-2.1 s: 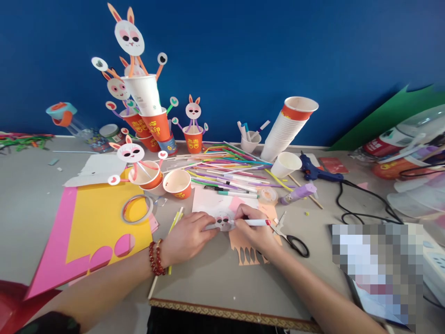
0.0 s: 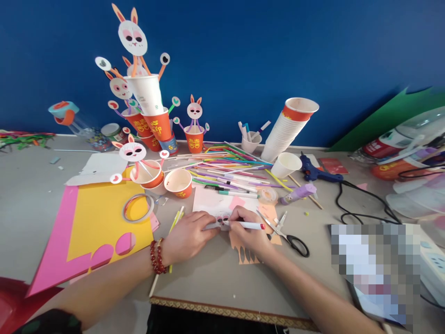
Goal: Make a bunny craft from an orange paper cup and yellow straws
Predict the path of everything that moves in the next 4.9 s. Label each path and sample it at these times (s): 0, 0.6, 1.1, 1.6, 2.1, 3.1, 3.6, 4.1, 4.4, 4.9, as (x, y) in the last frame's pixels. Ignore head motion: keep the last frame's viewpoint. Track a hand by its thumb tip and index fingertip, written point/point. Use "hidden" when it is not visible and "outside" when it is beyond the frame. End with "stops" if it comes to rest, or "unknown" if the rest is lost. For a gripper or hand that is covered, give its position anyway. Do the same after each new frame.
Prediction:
white marker with red cap: (248, 225) (275, 216) (282, 286) (271, 309) (262, 327) (249, 314) (241, 305) (231, 238) (239, 185) (243, 186)
left hand: (212, 234)/(220, 230) (209, 232)/(220, 230) (222, 258)/(229, 251) (229, 301)/(233, 295) outside/(230, 310) outside/(230, 316) (233, 288)/(227, 288) (219, 235)/(218, 232) (226, 185)/(232, 184) (224, 233)/(223, 216)
right hand: (234, 223)/(234, 226) (256, 208)/(255, 210) (262, 279)/(256, 279) (251, 309)/(248, 307) (249, 332)/(245, 325) (263, 302)/(257, 304) unknown

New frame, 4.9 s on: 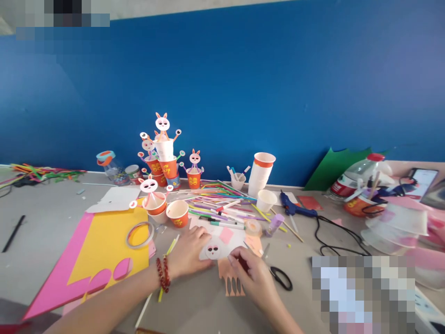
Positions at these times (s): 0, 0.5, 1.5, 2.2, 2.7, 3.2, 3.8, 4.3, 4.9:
paper bunny face cutout: (213, 250) (211, 249) (204, 228) stops
black gel pen: (212, 220) (212, 220) (212, 220) (212, 220) (212, 220) (212, 220) (225, 214) (239, 280) (247, 274)
peach paper sheet with cutouts: (236, 270) (236, 270) (236, 270) (236, 270) (236, 270) (236, 270) (236, 270) (242, 261) (241, 259)
left hand: (213, 262)/(213, 244) (211, 256)/(210, 246) (212, 267)/(218, 255) (216, 283)/(221, 257) (170, 255)/(177, 250) (200, 273)/(208, 265) (228, 292)/(233, 265) (226, 280)/(232, 254) (226, 263)/(230, 248)
right hand: (231, 257)/(232, 266) (246, 242)/(245, 249) (263, 289)/(252, 282) (271, 297)/(268, 275) (250, 268)/(244, 263) (221, 218)/(220, 219) (228, 221)/(228, 220) (247, 284)/(240, 283) (252, 275)/(249, 277)

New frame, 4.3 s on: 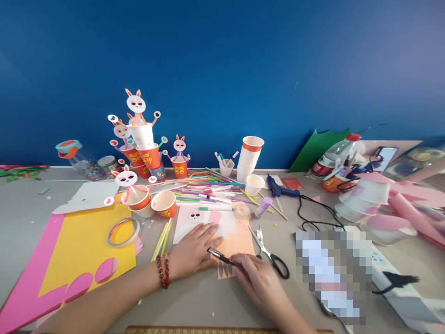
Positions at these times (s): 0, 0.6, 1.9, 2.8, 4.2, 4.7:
black gel pen: (231, 263) (238, 257) (268, 288) (236, 256) stops
left hand: (219, 264)/(224, 239) (218, 250)/(222, 235) (198, 264)/(194, 269) (198, 269)/(213, 261) stops
right hand: (239, 266)/(232, 265) (244, 258)/(240, 259) (251, 268)/(242, 260) (222, 252)/(222, 256) (224, 253)/(224, 260) (225, 255)/(225, 263)

